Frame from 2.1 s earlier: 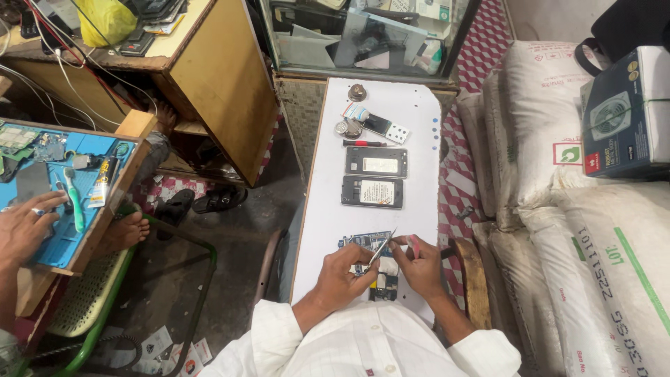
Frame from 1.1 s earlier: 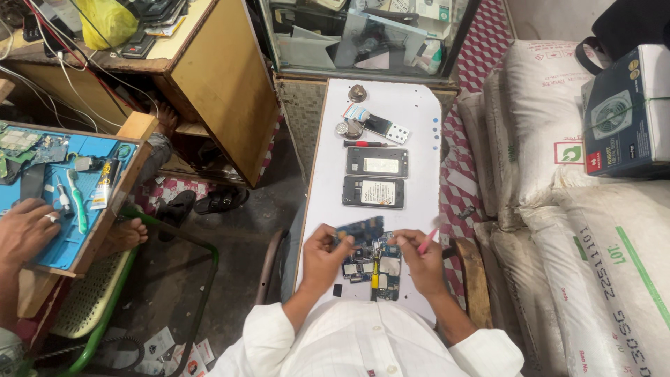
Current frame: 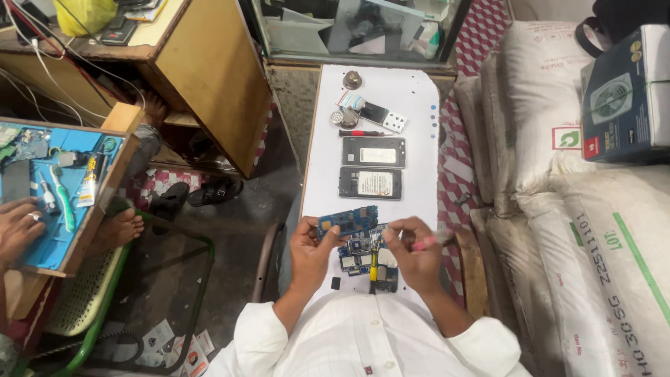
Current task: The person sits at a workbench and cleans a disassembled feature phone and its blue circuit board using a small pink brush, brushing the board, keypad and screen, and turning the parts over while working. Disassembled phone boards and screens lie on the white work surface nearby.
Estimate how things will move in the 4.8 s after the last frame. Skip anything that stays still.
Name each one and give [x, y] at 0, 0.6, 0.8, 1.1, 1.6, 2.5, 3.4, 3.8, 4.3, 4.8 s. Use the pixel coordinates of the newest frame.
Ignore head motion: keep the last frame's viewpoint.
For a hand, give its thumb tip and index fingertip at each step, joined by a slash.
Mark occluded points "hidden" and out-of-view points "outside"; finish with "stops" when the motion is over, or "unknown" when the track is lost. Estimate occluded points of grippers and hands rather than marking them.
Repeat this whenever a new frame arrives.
blue phone circuit board with screen and keypad: [349, 221] [370, 237] [370, 236] [373, 243] [372, 242] [370, 244] [354, 238] [356, 239] [359, 240] [361, 243]
pink toothbrush: [428, 242] [416, 238] [413, 242] [415, 241] [416, 241] [414, 244] [379, 275] [373, 286] [369, 291] [368, 297]
left hand: [337, 228]/[332, 225] [365, 250]/[359, 251] [365, 250]/[360, 250] [368, 256]/[362, 255] [369, 256]/[362, 254] [369, 257]/[363, 256] [343, 228]/[347, 228] [355, 224]/[357, 227] [362, 226]/[362, 231] [363, 226]/[362, 231]
right hand: [386, 235]/[391, 226] [387, 238]/[390, 233] [388, 239]/[391, 233] [389, 241]/[393, 235] [390, 240]/[391, 233] [391, 241]/[392, 234] [367, 265]/[368, 255] [361, 276]/[361, 267] [360, 280]/[360, 272] [365, 281]/[361, 275]

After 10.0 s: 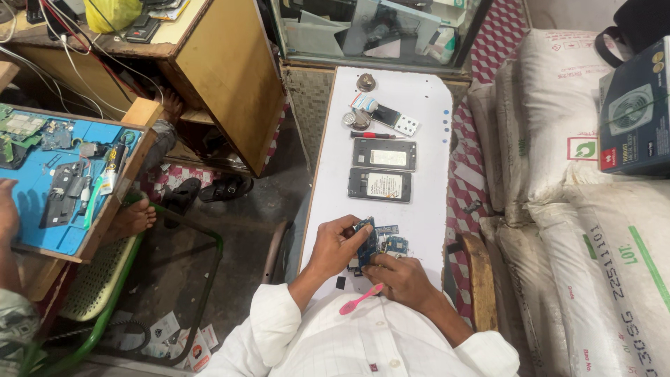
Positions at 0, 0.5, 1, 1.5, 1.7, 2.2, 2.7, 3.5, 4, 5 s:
pink toothbrush: [366, 295] [364, 295] [372, 287] [399, 254] [398, 254] [399, 249] [394, 252] [424, 243] [425, 239] [419, 241]
left hand: [369, 228]/[368, 230] [369, 231]/[367, 234] [348, 226]/[347, 219] [354, 249]/[352, 234] [359, 253]/[356, 236] [364, 255]/[363, 245] [361, 253]/[360, 242] [354, 244]/[353, 224] [357, 245]/[350, 216] [352, 240]/[348, 215]
right hand: [367, 278]/[367, 272] [368, 281]/[367, 274] [371, 269]/[371, 262] [386, 253]/[391, 240] [392, 247]/[395, 238] [395, 244]/[401, 238] [393, 243]/[398, 240] [396, 245]/[396, 246] [396, 246]/[397, 250] [390, 253]/[394, 256]

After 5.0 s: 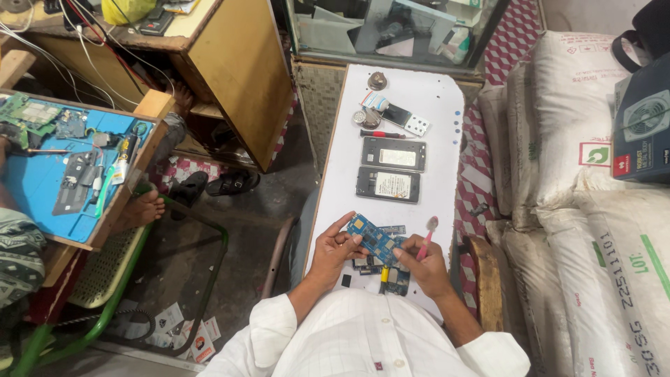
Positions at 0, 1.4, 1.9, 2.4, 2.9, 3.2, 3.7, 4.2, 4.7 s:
blue phone circuit board with screen and keypad: [375, 239] [375, 242] [377, 240] [368, 242] [368, 241] [368, 242] [365, 242] [366, 240] [361, 233]
pink toothbrush: [426, 243] [432, 242] [432, 242] [416, 253] [413, 253] [413, 253] [413, 253] [417, 254] [444, 258]
left hand: [359, 239]/[355, 214] [360, 247]/[356, 222] [361, 243]/[357, 217] [355, 237]/[354, 216] [357, 238]/[355, 216] [355, 235]/[354, 216] [354, 234]/[354, 219] [353, 234]/[352, 218] [346, 228]/[345, 222]
right hand: [396, 253]/[401, 256] [403, 244]/[402, 245] [403, 242]/[403, 242] [389, 260]/[391, 258] [387, 262]/[391, 261] [385, 262]/[389, 262] [386, 259]/[389, 262] [394, 252]/[395, 246] [426, 243]/[430, 219]

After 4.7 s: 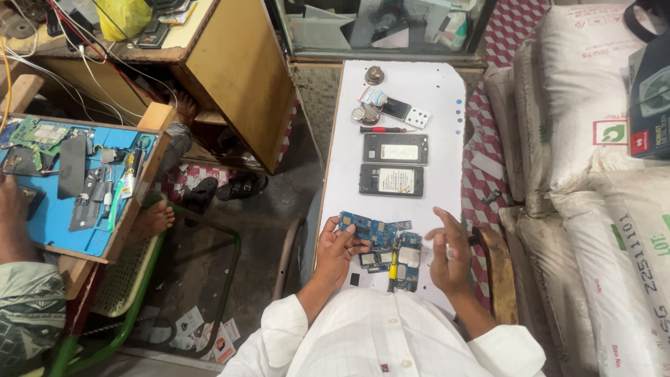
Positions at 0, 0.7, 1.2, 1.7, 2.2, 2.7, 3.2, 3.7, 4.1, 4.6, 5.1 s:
blue phone circuit board with screen and keypad: [367, 229] [368, 230] [377, 244] [380, 244] [391, 250] [393, 246] [393, 247] [386, 240] [358, 230] [349, 200] [377, 220]
pink toothbrush: [453, 251] [454, 253] [416, 247] [416, 245] [428, 237] [432, 231] [435, 229] [428, 244] [435, 241] [442, 241] [444, 242]
left hand: [352, 226]/[351, 220] [353, 228]/[351, 223] [366, 240]/[366, 232] [376, 245]/[376, 236] [388, 250]/[389, 238] [384, 249]/[384, 232] [385, 249]/[385, 231] [392, 252]/[389, 225] [355, 213]/[366, 210] [342, 196]/[353, 181] [377, 216]/[375, 202]
right hand: [434, 236]/[436, 212] [438, 239]/[443, 212] [397, 251]/[396, 244] [392, 256]/[396, 259] [402, 247]/[401, 252] [403, 245]/[402, 245] [404, 246]/[403, 242] [398, 250]/[397, 237] [404, 246]/[398, 238] [411, 247]/[407, 239] [412, 247]/[410, 240]

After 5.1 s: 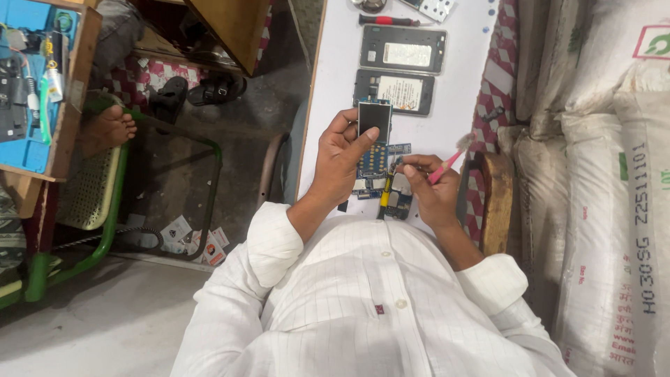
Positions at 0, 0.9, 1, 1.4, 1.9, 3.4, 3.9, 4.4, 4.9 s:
blue phone circuit board with screen and keypad: [373, 138] [400, 160] [401, 162] [399, 164] [400, 161] [396, 160] stops
left hand: [373, 133]/[372, 116] [397, 169]/[394, 134] [396, 171]/[390, 131] [392, 174]/[386, 123] [395, 169]/[391, 118] [388, 164]/[388, 120] [392, 168]/[392, 126] [386, 155]/[384, 135] [402, 170]/[397, 143]

